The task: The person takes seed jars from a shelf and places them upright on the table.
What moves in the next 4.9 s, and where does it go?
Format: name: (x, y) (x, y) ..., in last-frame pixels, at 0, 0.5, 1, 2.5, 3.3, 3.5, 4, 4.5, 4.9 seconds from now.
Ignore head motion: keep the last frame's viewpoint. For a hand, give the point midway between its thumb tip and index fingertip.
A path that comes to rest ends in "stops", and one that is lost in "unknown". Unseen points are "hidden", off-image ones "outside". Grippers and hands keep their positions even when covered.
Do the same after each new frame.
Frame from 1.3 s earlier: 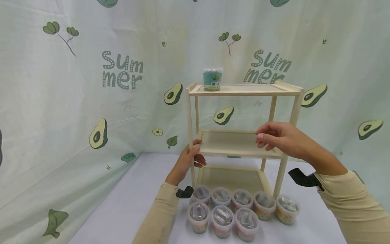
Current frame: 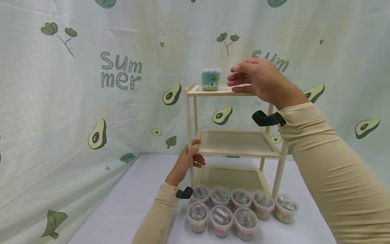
clear seed jar with teal label: (211, 79) (211, 79) (211, 79) (211, 79) (220, 72) (224, 72) (227, 74) (235, 95) (241, 113)
right hand: (234, 68) (226, 67) (216, 69) (209, 72) (219, 63) (224, 61) (229, 63) (238, 81) (246, 100)

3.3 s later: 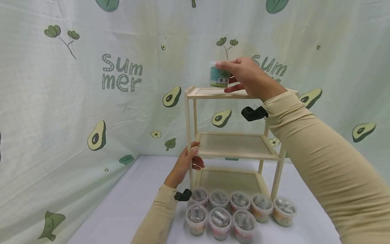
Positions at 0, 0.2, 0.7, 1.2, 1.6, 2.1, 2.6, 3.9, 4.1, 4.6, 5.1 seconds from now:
clear seed jar with teal label: (219, 75) (224, 75) (227, 78) (234, 98) (240, 116) (253, 138) (260, 154) (266, 194) (268, 203) (270, 213) (270, 223)
right hand: (219, 66) (223, 65) (228, 67) (237, 84) (245, 102) (261, 125) (269, 146) (268, 189) (269, 196) (269, 210) (271, 224)

